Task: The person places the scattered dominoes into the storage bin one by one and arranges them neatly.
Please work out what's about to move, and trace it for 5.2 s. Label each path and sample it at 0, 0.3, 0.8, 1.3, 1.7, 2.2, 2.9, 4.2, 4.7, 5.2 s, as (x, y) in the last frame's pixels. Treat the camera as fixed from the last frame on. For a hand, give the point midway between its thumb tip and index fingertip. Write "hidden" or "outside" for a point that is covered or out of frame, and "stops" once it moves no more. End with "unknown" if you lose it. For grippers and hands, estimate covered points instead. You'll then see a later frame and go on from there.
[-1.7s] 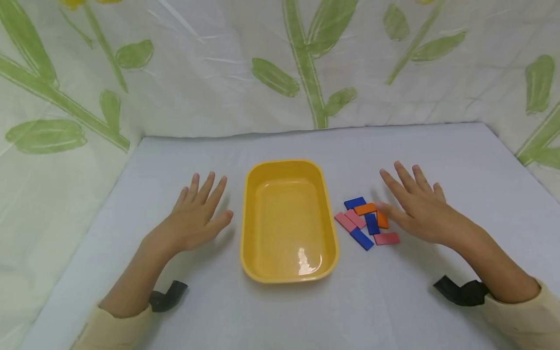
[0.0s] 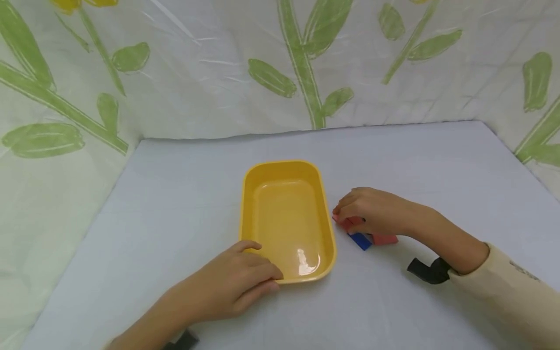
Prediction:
pink domino: (342, 223) (343, 218) (341, 218) (329, 195) (301, 193) (285, 200) (270, 199) (260, 202) stops
right hand: (339, 230) (333, 226) (332, 222) (322, 203) (296, 202) (283, 204) (266, 208) (259, 202) (315, 199) (348, 225)

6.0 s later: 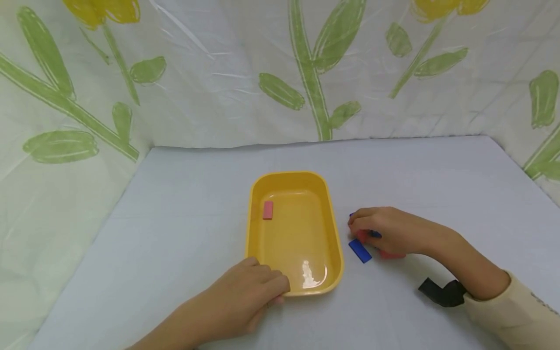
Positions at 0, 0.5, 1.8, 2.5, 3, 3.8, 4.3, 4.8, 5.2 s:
pink domino: (361, 233) (350, 211) (306, 213) (291, 210) (279, 207) (275, 208) stops
right hand: (355, 242) (348, 222) (304, 217) (288, 214) (274, 214) (269, 213) (284, 209) (336, 223) (378, 242)

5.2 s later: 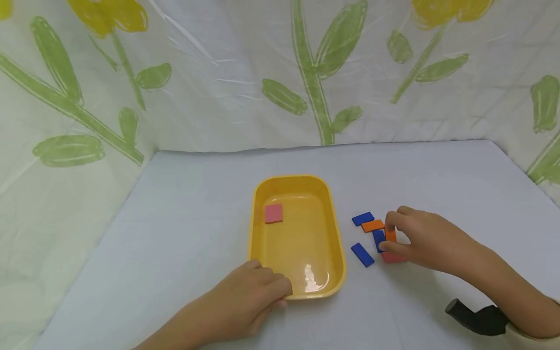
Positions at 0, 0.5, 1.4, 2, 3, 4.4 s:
pink domino: (395, 257) (393, 254) (395, 235) (354, 215) (301, 209) (287, 210)
right hand: (380, 245) (383, 259) (386, 244) (345, 225) (295, 214) (277, 214)

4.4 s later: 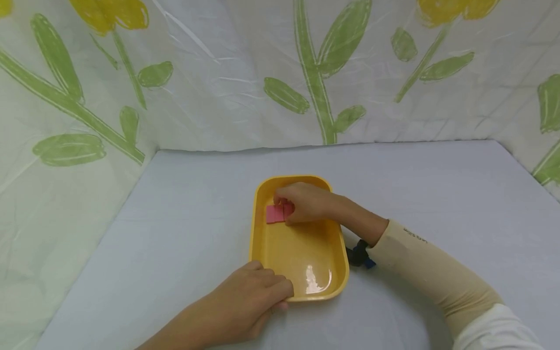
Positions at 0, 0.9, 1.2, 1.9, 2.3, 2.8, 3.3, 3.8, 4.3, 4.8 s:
orange domino: (374, 227) (374, 227) (374, 227) (374, 227) (374, 227) (375, 226) (378, 224) (367, 209) (333, 206) (307, 212)
right hand: (278, 214) (279, 212) (291, 208) (362, 210) (369, 226) (367, 231) (369, 229) (361, 217) (329, 213) (305, 218)

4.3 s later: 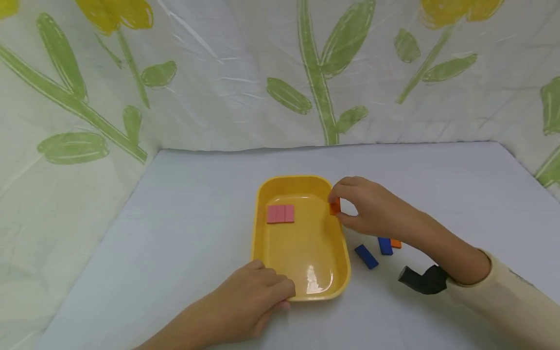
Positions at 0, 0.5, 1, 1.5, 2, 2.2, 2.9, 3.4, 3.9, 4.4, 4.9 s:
orange domino: (335, 206) (309, 212) (305, 219) (299, 214) stops
right hand: (331, 214) (307, 219) (303, 220) (293, 218) (289, 217) (289, 217) (285, 217) (284, 217) (284, 215) (323, 204) (381, 237)

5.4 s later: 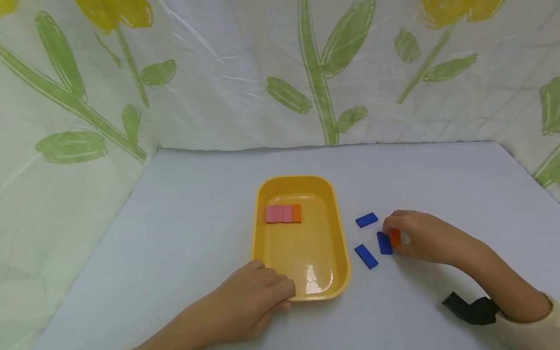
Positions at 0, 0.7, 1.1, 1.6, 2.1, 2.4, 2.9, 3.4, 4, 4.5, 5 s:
orange domino: (395, 237) (393, 226) (379, 212) (348, 206) (327, 209) (319, 211) (311, 214) (306, 214) stops
right hand: (385, 245) (384, 234) (371, 221) (339, 214) (318, 215) (310, 215) (303, 214) (299, 216) (294, 213) (303, 210) (351, 226)

